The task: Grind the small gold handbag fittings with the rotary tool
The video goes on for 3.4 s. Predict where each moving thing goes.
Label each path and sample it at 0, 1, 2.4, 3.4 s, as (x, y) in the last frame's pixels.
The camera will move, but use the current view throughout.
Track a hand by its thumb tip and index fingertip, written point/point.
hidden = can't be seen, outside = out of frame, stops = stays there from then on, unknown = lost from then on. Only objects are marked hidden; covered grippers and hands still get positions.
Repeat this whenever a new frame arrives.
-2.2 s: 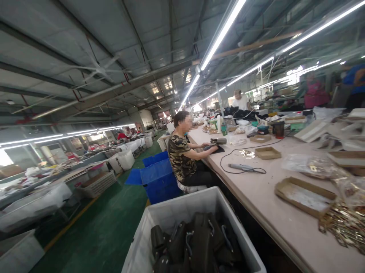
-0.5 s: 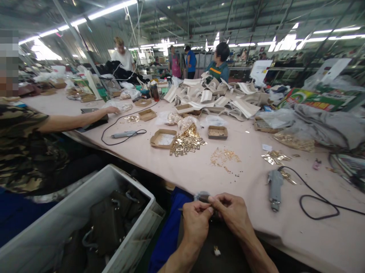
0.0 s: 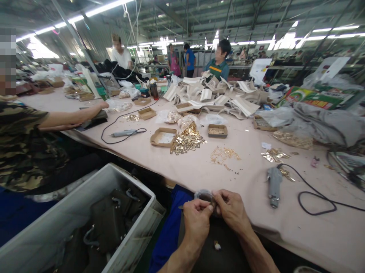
right hand: (213, 192)/(215, 205) (215, 202)/(212, 202) (213, 203)/(212, 204) (211, 201)/(211, 202)

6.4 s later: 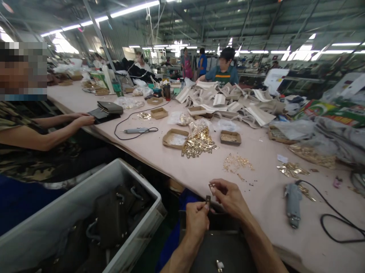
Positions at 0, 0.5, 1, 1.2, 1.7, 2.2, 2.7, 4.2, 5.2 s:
dark olive handbag: (218, 250) (218, 257) (218, 258) (217, 259) (217, 260) (220, 263) (224, 259) (224, 262) (225, 260)
small gold strap fitting: (211, 186) (209, 204) (209, 207) (208, 206) (209, 206) (210, 206) stops
left hand: (211, 202)/(215, 209) (211, 209)/(218, 211) (210, 211)/(217, 212) (210, 211)/(216, 212) (210, 207)/(217, 212) (211, 208)/(216, 209) (214, 213)/(218, 211) (212, 213)/(216, 209) (212, 205)/(215, 210)
right hand: (212, 188)/(210, 183) (210, 196)/(210, 200) (209, 198)/(209, 199) (209, 198)/(209, 200) (209, 198)/(210, 202) (210, 203)/(209, 205) (217, 207)/(211, 205) (212, 205)/(208, 207) (213, 200)/(209, 202)

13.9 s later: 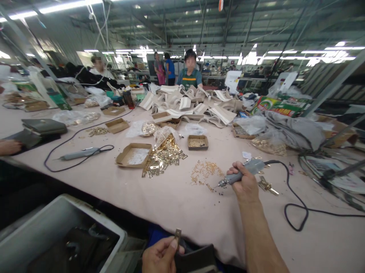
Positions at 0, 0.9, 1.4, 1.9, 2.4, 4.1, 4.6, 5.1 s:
grey corded rotary tool: (244, 171) (234, 231) (233, 234) (226, 245) (271, 246) (231, 170) (216, 182) (226, 175)
dark olive handbag: hidden outside outside outside outside hidden hidden (201, 272)
small gold strap fitting: hidden (189, 255) (189, 255) (191, 262) (190, 259) hidden hidden (187, 241)
right hand: (236, 162)/(241, 164) (216, 222)/(223, 214) (213, 228)/(221, 217) (199, 243)/(206, 232) (249, 239)/(250, 227) (227, 162)/(232, 163) (212, 173)/(216, 175) (222, 167)/(225, 168)

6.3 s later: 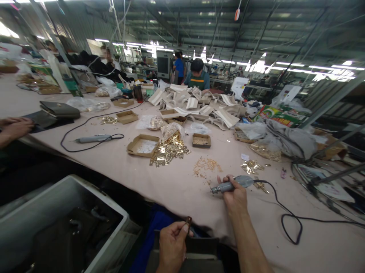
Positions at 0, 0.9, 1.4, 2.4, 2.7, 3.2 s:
grey corded rotary tool: (233, 184) (220, 171) (219, 171) (218, 171) (221, 172) (227, 193)
dark olive handbag: (197, 256) (196, 251) (196, 253) (195, 252) (196, 254) outside
right hand: (229, 178)/(234, 178) (215, 164)/(219, 164) (214, 165)/(218, 164) (213, 165)/(216, 164) (217, 165)/(221, 165) (218, 188)/(223, 181)

